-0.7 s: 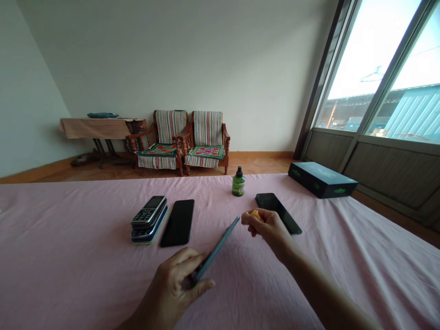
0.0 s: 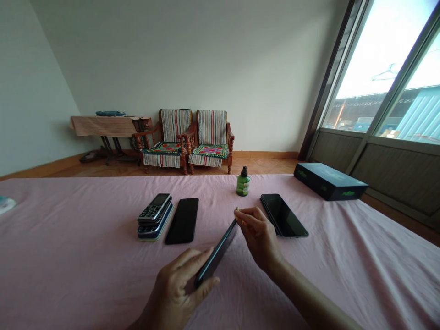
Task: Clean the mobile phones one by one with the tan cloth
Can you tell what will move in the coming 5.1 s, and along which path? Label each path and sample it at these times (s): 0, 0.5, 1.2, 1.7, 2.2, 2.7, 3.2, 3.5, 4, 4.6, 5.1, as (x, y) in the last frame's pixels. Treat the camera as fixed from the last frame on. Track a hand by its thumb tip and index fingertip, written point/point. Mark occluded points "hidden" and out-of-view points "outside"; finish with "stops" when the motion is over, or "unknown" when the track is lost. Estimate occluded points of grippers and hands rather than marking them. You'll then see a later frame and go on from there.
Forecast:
dark blue smartphone: (217, 253) (216, 257) (220, 255) (222, 244) (221, 252) (225, 251) (226, 248) (228, 248) (228, 250) (224, 258) (230, 252)
small tan cloth: (238, 213) (224, 232) (232, 220) (222, 243) (241, 213) (244, 227) (234, 248) (223, 264) (244, 227) (238, 238) (231, 269)
left hand: (216, 276)/(220, 251) (208, 277)/(214, 258) (210, 286)/(214, 274) (212, 287)/(214, 281) (211, 280)/(212, 282) (212, 283)/(218, 281) (219, 289)/(216, 262) (220, 291)/(212, 251) (211, 278)/(220, 275) (230, 323)/(216, 247) (230, 315)/(234, 252)
right hand: (239, 220)/(232, 213) (228, 254)/(211, 242) (237, 236)/(222, 227) (222, 275)/(205, 262) (242, 225)/(227, 216) (245, 243)/(226, 229) (236, 272)/(215, 254) (220, 306)/(203, 282) (246, 244)/(229, 230) (240, 259)/(221, 244) (232, 306)/(212, 299)

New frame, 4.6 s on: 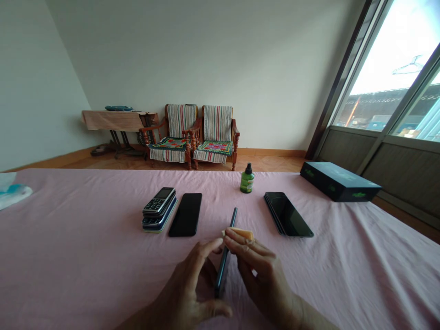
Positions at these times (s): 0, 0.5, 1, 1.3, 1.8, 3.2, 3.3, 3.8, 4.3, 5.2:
dark blue smartphone: (225, 253) (232, 248) (231, 251) (229, 247) (236, 261) (232, 249) (232, 247) (227, 236) stops
small tan cloth: (241, 235) (232, 264) (230, 292) (233, 274) (258, 230) (259, 231) (259, 232) (266, 226) (264, 230) (259, 232)
left hand: (229, 317)/(218, 242) (230, 308)/(235, 248) (226, 282)/(242, 243) (221, 263)/(234, 249) (228, 281)/(230, 263) (225, 283)/(236, 267) (220, 271)/(233, 258) (225, 250)/(230, 244) (223, 246)/(226, 242) (225, 251)/(233, 246)
right hand: (242, 256)/(223, 239) (232, 301)/(212, 293) (231, 319)/(221, 323) (238, 308)/(215, 305) (257, 248)/(243, 243) (257, 234)/(249, 231) (257, 235)/(250, 232) (261, 251)/(251, 227) (259, 259)/(243, 236) (256, 258)/(240, 245)

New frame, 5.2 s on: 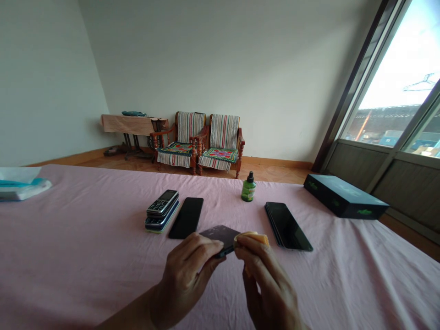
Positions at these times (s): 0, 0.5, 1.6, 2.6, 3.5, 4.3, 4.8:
dark blue smartphone: (221, 238) (222, 237) (221, 234) (223, 247) (228, 255) stops
small tan cloth: (254, 239) (256, 237) (264, 228) (250, 241) (235, 245) (229, 223) (236, 232)
left hand: (220, 254)/(228, 250) (221, 255)/(227, 252) (211, 244)/(213, 240) (206, 243)/(202, 240) (222, 291)/(224, 294) (224, 294)/(234, 296) (226, 295)/(229, 296)
right hand: (250, 264)/(235, 250) (256, 263)/(237, 252) (260, 248)/(243, 229) (257, 244)/(244, 240) (240, 258)/(224, 257) (232, 234)/(218, 226) (239, 249)/(223, 235)

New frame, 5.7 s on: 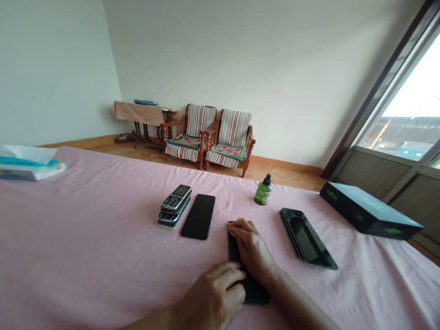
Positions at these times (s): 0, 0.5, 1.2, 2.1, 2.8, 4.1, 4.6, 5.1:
small tan cloth: (241, 222) (238, 226) (239, 222) (238, 234) (246, 234) (239, 229) (239, 234) (241, 225)
right hand: (241, 234)/(226, 233) (245, 236)/(234, 236) (247, 225)/(233, 224) (246, 239)/(234, 240) (253, 242)/(240, 242) (249, 237)/(235, 231) (250, 246)/(234, 241) (250, 236)/(234, 228)

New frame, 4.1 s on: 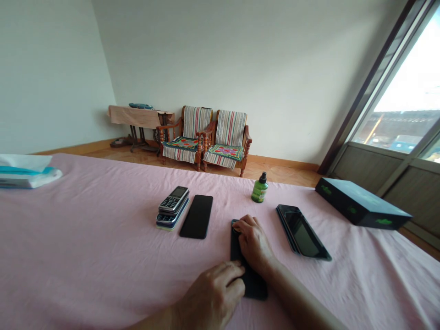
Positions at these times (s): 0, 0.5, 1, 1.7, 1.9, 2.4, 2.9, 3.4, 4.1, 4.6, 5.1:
small tan cloth: (236, 227) (236, 232) (238, 223) (243, 215) (245, 216) (245, 231) (257, 219) (262, 248) (254, 249) (251, 234) (253, 250)
right hand: (246, 234)/(232, 229) (247, 242)/(232, 239) (247, 233)/(231, 227) (244, 229)/(226, 222) (245, 228)/(230, 223) (252, 252)/(232, 242) (251, 233)/(242, 221) (265, 275)/(246, 251) (261, 262)/(244, 252) (257, 240)/(247, 244) (262, 260)/(247, 261)

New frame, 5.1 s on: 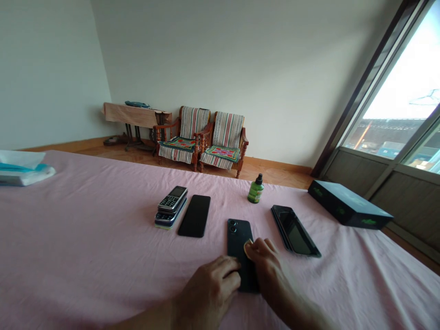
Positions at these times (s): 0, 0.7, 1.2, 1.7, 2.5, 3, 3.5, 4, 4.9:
small tan cloth: (248, 247) (235, 238) (236, 232) (234, 236) (231, 225) (236, 224) (235, 224) (235, 220) (231, 220)
left hand: (236, 289)/(243, 295) (224, 290)/(236, 289) (224, 290)/(238, 289) (225, 290)/(237, 291) (226, 290)/(236, 291) (227, 285)/(237, 287) (225, 281)/(236, 285) (226, 284)/(237, 289) (227, 286)/(239, 289)
right hand: (257, 257)/(243, 258) (247, 249)/(232, 246) (248, 243)/(233, 240) (244, 248)/(230, 244) (237, 228)/(231, 235) (241, 226)/(234, 232) (241, 228)/(229, 228) (243, 226)/(231, 226) (235, 230)/(225, 236)

